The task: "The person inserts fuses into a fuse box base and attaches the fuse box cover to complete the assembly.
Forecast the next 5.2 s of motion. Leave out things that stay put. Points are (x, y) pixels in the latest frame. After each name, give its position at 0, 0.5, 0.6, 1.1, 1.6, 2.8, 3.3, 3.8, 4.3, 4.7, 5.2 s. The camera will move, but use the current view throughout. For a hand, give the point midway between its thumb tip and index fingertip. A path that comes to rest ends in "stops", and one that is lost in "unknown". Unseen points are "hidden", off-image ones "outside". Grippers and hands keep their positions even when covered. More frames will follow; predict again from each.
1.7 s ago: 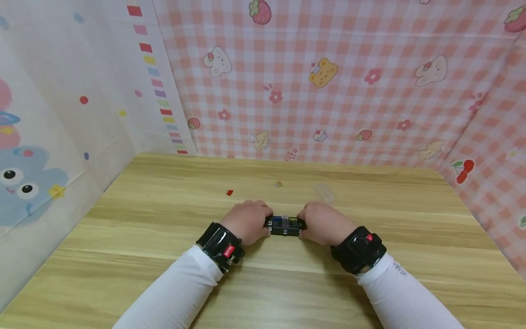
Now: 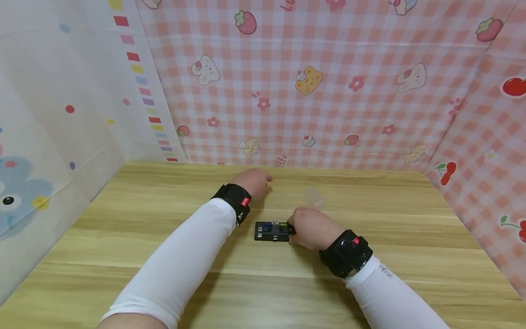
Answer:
small amber blade fuse: (269, 188) hidden hidden hidden hidden hidden hidden (262, 194) (264, 208) (266, 219) hidden
left hand: (268, 182) (271, 183) (270, 184) (268, 189) (268, 189) (266, 191) (264, 187) (261, 193) (261, 206) (264, 218) (267, 223)

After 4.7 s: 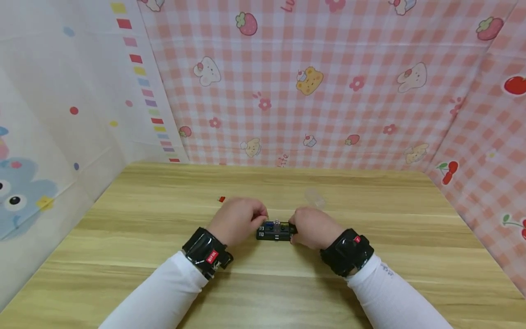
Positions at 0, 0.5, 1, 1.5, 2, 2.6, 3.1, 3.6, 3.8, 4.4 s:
left hand: (265, 217) (269, 223) (270, 225) stops

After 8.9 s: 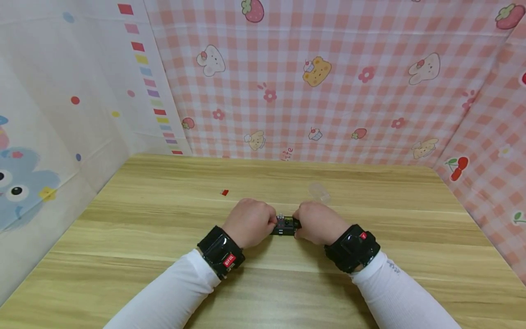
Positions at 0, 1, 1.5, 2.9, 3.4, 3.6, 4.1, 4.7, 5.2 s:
left hand: (272, 222) (271, 223) (271, 223) (273, 223) (271, 222) (267, 217) (236, 192) (224, 190) (226, 192)

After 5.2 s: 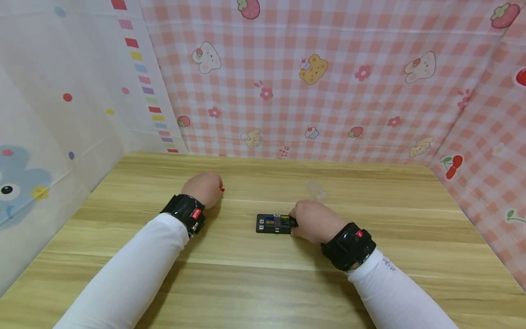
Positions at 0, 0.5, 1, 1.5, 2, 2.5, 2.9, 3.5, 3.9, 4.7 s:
small red blade fuse: (222, 189) (222, 189) (223, 191) (223, 190) (224, 191) (224, 188) (224, 185) (233, 186) (242, 187) (273, 208)
left hand: (223, 191) (222, 192) (223, 194) (221, 192) (221, 193) (222, 192) (223, 189) (230, 186) (242, 187) (272, 207)

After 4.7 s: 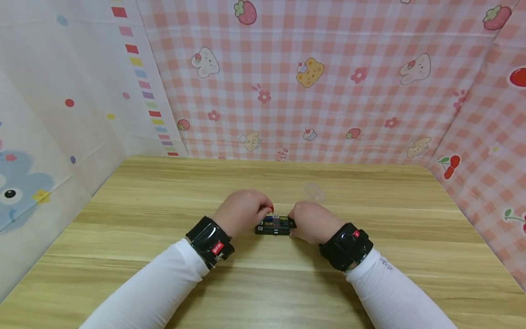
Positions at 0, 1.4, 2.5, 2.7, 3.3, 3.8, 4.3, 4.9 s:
small red blade fuse: (271, 209) (285, 219) hidden hidden hidden hidden hidden hidden
left hand: (271, 208) (283, 220) stops

